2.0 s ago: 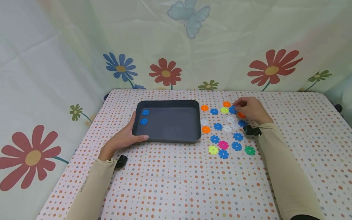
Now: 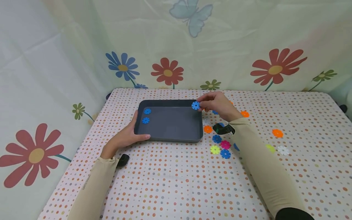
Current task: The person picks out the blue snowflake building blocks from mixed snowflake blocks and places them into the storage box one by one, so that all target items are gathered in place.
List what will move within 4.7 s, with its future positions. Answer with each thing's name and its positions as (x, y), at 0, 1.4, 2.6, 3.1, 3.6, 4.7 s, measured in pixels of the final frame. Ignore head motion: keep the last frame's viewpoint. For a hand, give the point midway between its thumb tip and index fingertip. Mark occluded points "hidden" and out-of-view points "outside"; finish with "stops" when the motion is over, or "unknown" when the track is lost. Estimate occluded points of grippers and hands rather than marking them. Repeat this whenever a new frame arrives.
blue snowflake block: (196, 106) (175, 109) (157, 116) (150, 120) (145, 124) (145, 129)
right hand: (206, 103) (184, 107) (167, 113) (160, 117) (154, 121) (154, 126)

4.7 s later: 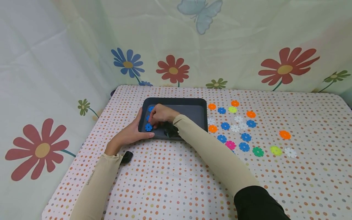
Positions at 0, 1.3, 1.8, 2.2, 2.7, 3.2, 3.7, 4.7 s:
right hand: (158, 124) (161, 119) (168, 108) (179, 103) (196, 100) (211, 98) (224, 101) (248, 110)

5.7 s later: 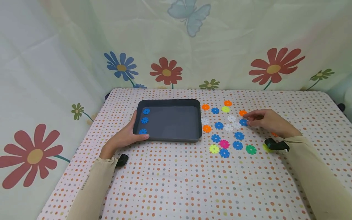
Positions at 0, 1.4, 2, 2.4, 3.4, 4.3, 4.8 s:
blue snowflake block: (244, 122) (247, 121) (241, 117) (231, 113) (211, 107) (194, 107) (185, 107)
right hand: (253, 121) (257, 118) (250, 113) (241, 110) (220, 104) (203, 104) (194, 104)

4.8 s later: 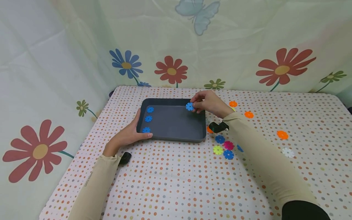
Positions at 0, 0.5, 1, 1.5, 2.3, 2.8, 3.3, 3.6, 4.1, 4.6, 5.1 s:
blue snowflake block: (190, 106) (181, 107) (174, 108) (168, 107) (162, 109) stops
right hand: (199, 104) (190, 105) (183, 107) (177, 105) (171, 107) (171, 108) (172, 107) (173, 107) (173, 107) (175, 106) (180, 101)

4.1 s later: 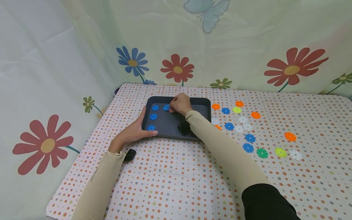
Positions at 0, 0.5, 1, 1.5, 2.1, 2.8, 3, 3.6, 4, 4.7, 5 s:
right hand: (178, 106) (180, 105) (185, 100) (200, 97) (219, 97) (229, 105) (231, 106) (233, 110) (233, 111) (233, 109) (235, 108)

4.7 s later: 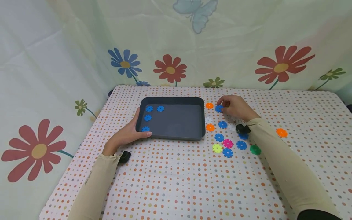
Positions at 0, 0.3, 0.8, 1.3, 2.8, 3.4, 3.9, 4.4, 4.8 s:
blue snowflake block: (219, 108) (219, 109) (215, 105) (208, 103) (180, 107) (171, 108) (167, 110) (161, 111) (160, 112)
right hand: (227, 108) (228, 106) (225, 102) (217, 101) (189, 105) (181, 107) (176, 108) (171, 109) (168, 109)

